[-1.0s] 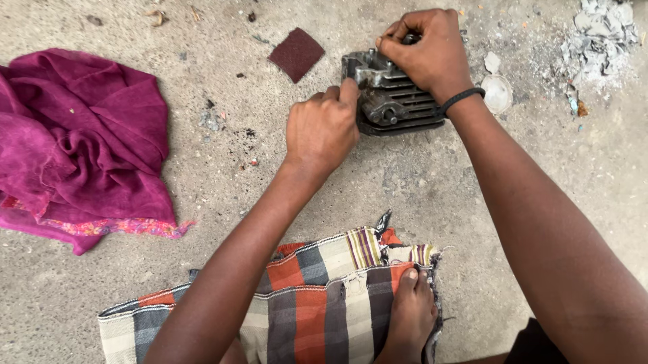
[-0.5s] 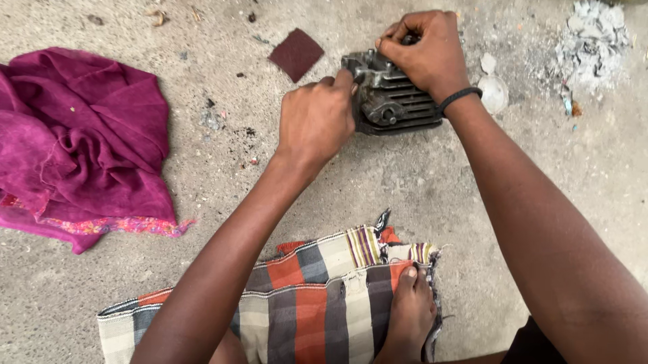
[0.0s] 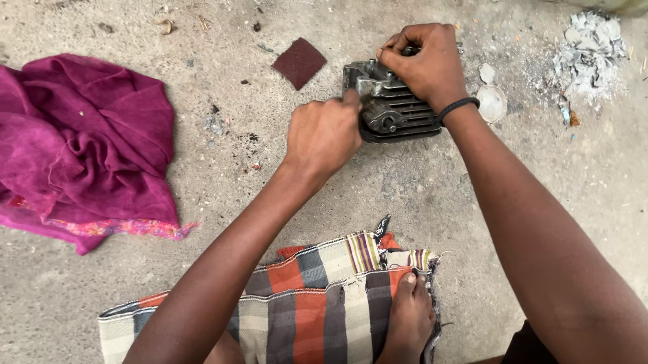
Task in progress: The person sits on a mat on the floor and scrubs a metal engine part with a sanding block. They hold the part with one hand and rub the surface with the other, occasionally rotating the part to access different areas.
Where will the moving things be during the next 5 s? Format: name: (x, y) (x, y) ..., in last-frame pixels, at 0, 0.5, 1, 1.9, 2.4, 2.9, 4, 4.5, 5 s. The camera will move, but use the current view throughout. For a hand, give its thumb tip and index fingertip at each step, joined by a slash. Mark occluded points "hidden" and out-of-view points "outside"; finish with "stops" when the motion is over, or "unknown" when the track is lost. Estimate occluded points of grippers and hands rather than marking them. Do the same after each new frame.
small flat metal scraping tool: hidden hidden hidden hidden (338, 79) hidden (339, 119) (338, 138) (357, 117)
left hand: (331, 116)/(341, 106) (340, 117)/(343, 110) (337, 112)/(345, 117) (341, 108)/(343, 102) (345, 106)/(342, 102) (337, 110)/(346, 99) (349, 117)/(353, 119) (355, 119)/(354, 140) (372, 116)/(361, 115)
right hand: (382, 52)/(390, 55) (381, 52)/(391, 57) (381, 50)/(391, 56) (380, 49)/(393, 50) (380, 51)/(395, 55) (387, 49)/(396, 54) (391, 66)/(397, 70) (386, 63)/(394, 69) (384, 59)/(393, 65)

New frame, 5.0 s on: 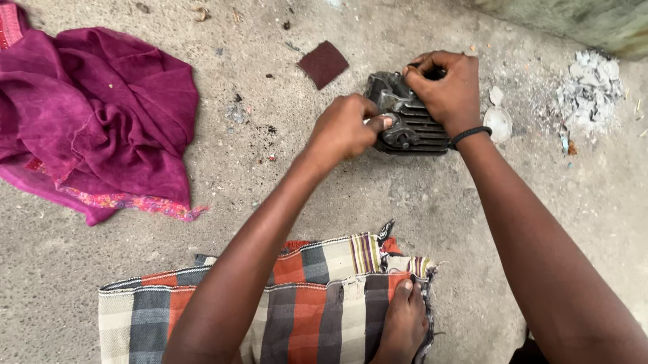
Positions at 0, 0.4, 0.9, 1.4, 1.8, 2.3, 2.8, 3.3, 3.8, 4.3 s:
black finned metal engine part: (407, 114) (406, 115) (406, 115) (408, 114) (412, 110) (413, 107) (414, 107) stops
small flat metal scraping tool: (377, 122) (386, 124) (386, 123) (391, 123) (361, 113) hidden hidden hidden hidden hidden
left hand: (392, 122)/(380, 121) (389, 119)/(377, 124) (376, 114)/(368, 120) (378, 116)/(377, 123) (360, 122)/(363, 118) (369, 102)/(384, 100) (380, 107)/(391, 93) (381, 105)/(391, 89) (363, 92)/(372, 93) (370, 100)/(381, 85)
right hand: (408, 71)/(415, 78) (408, 71)/(416, 79) (408, 72)/(416, 82) (407, 73)/(418, 83) (407, 61)/(416, 65) (411, 60)/(419, 65) (407, 58)/(415, 62) (410, 58)/(421, 70) (411, 59)/(422, 70) (412, 56)/(423, 61)

